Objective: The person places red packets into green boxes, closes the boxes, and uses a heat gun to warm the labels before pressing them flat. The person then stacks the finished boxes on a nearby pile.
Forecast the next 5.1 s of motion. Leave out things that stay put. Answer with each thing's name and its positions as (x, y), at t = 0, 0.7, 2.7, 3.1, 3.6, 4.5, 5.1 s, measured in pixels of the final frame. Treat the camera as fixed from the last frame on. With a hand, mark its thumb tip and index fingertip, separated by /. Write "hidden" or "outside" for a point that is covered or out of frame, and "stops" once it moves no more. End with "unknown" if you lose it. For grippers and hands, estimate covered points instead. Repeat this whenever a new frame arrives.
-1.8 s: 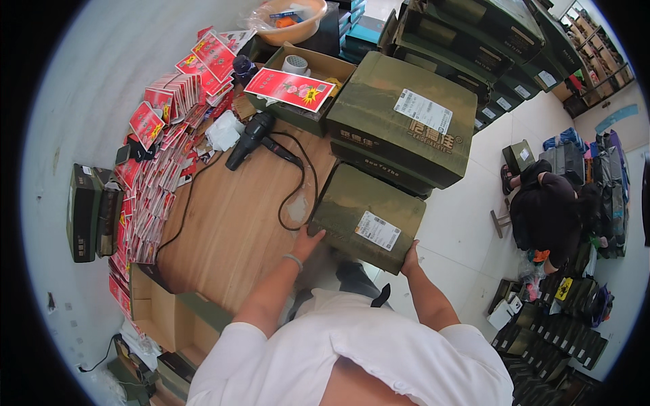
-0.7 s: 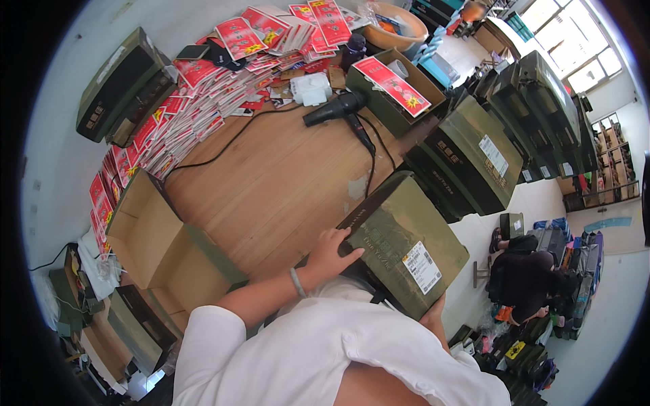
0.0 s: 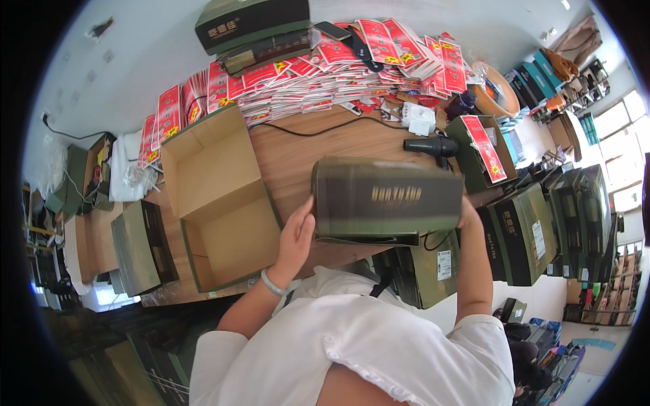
green shoebox with white shipping label: (388, 201) (362, 179) (368, 186) stops
left hand: (314, 220)/(309, 202) (335, 247)/(333, 242) (348, 241)/(337, 243) (349, 246)/(339, 248) (338, 243)/(335, 244) (342, 250)/(337, 244) (332, 251)/(334, 247)
right hand: (449, 182)/(432, 188) (388, 176)/(383, 166) (386, 241)/(385, 238) (387, 242)/(386, 240) (393, 242)/(390, 239) (397, 246)/(391, 243) (397, 249)/(394, 246)

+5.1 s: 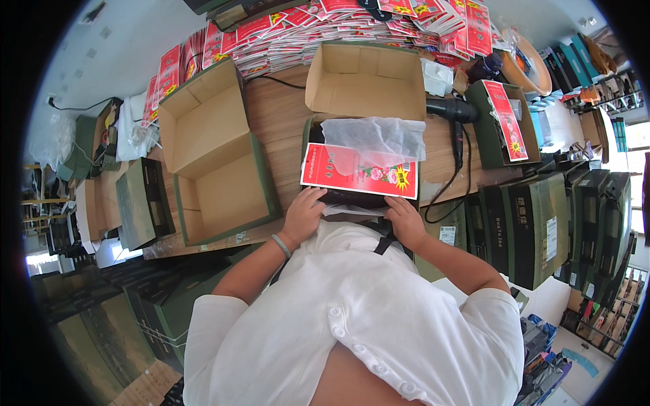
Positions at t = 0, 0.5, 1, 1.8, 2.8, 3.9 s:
tissue-wrapped shoes with red packet: (362, 165) (360, 165) (361, 167) (356, 175) (360, 172) (204, 191)
left hand: (319, 212)/(322, 208) (314, 204)/(317, 201) (338, 166)/(328, 163) (310, 194)/(312, 184) (314, 193)/(317, 187) (158, 194)/(157, 191)
right hand: (392, 218)/(389, 214) (384, 216)/(380, 209) (414, 148)/(425, 141) (388, 214)/(393, 198) (393, 207)/(395, 202) (233, 167)/(241, 161)

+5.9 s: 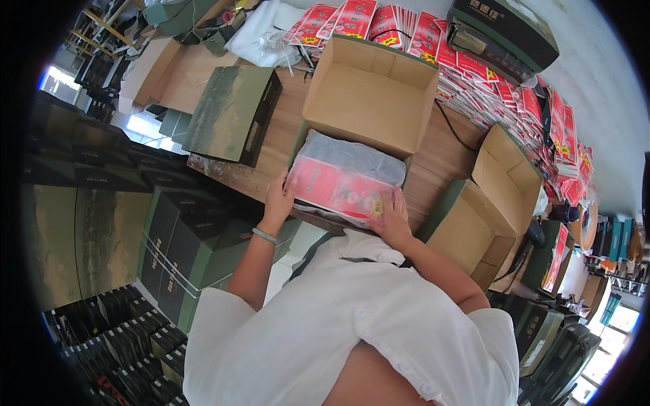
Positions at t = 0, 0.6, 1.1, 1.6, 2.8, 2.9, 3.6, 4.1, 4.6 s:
green shoebox: (359, 142) (359, 142) (359, 142) (359, 142) (359, 142) (359, 142) (359, 142) (358, 139) (368, 161)
left hand: (296, 181)/(286, 170) (305, 173)/(287, 164) (303, 167)/(287, 169) (292, 169)/(289, 166) (293, 164)/(290, 164) (290, 168)/(279, 159) (306, 205)/(301, 199) (297, 189)/(284, 182) (281, 169)/(296, 171)
right hand: (367, 224)/(384, 191) (369, 229)/(383, 191) (366, 223)/(387, 184) (364, 227)/(382, 184) (362, 217)/(382, 179) (364, 218)/(383, 180) (372, 225)/(370, 208) (410, 148)/(424, 144) (432, 146)/(428, 135)

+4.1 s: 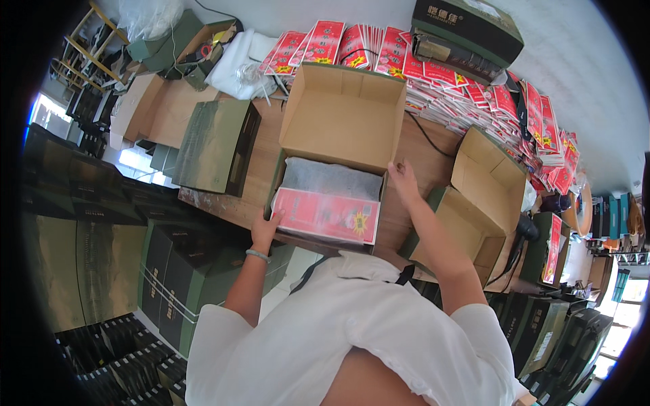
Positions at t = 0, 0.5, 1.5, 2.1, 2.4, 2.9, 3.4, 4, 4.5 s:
green shoebox with white shipping label: (465, 218) (465, 218) (465, 218) (465, 218) (468, 224) (446, 225) (450, 223) (414, 174) (458, 195)
green shoebox: (335, 160) (347, 181) (306, 146) (264, 139) stops
left hand: (283, 213)/(271, 207) (267, 195)/(282, 196) (251, 181)/(254, 184) (280, 206)/(285, 201) (400, 252)/(398, 230) (351, 200)/(356, 200) (396, 213)/(386, 200) (358, 131)/(349, 126) (416, 185)/(418, 157)
right hand: (389, 163)/(404, 158) (411, 159)/(407, 148) (306, 219)/(307, 183) (493, 199)/(511, 200) (502, 221)/(502, 223) (491, 247)/(489, 244) (472, 261)/(460, 260) (495, 247)/(492, 241) (501, 248)/(508, 248)

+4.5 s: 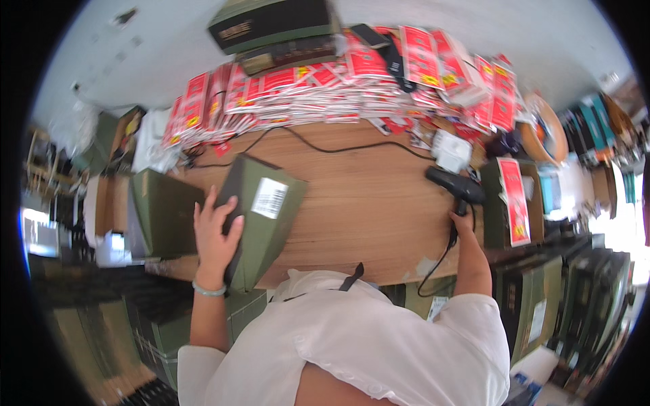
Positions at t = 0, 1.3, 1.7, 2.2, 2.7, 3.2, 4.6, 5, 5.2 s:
green shoebox with white shipping label: (257, 221) (260, 238) (279, 244) (275, 245) (229, 233) (212, 223) stops
black hair dryer heat gun: (458, 188) (387, 266) (352, 294) (352, 296) (351, 264) (348, 243) (369, 245) stops
left hand: (240, 221)/(230, 197) (234, 232)/(232, 187) (250, 227)/(261, 188) (251, 234)/(257, 192) (267, 252)/(254, 196) (272, 252)/(255, 192) (270, 251)/(253, 191) stops
right hand: (449, 214)/(460, 210) (351, 293)/(369, 272) (316, 315)/(342, 290) (318, 318)/(337, 295) (347, 304)/(362, 287) (350, 290)/(367, 270) (375, 292)/(386, 274) stops

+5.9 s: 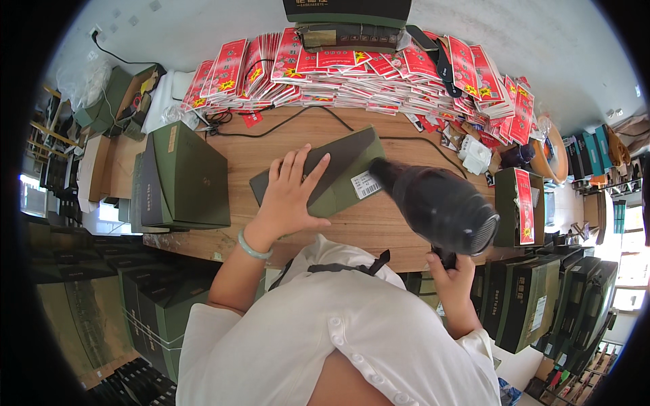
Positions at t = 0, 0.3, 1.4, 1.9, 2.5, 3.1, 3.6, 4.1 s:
right hand: (428, 255)/(439, 239) (426, 256)/(435, 243) (429, 254)/(441, 237) (422, 259)/(432, 245) (425, 266)/(436, 250) (428, 258)/(444, 235) (431, 251)/(446, 229) (430, 245)/(444, 224)

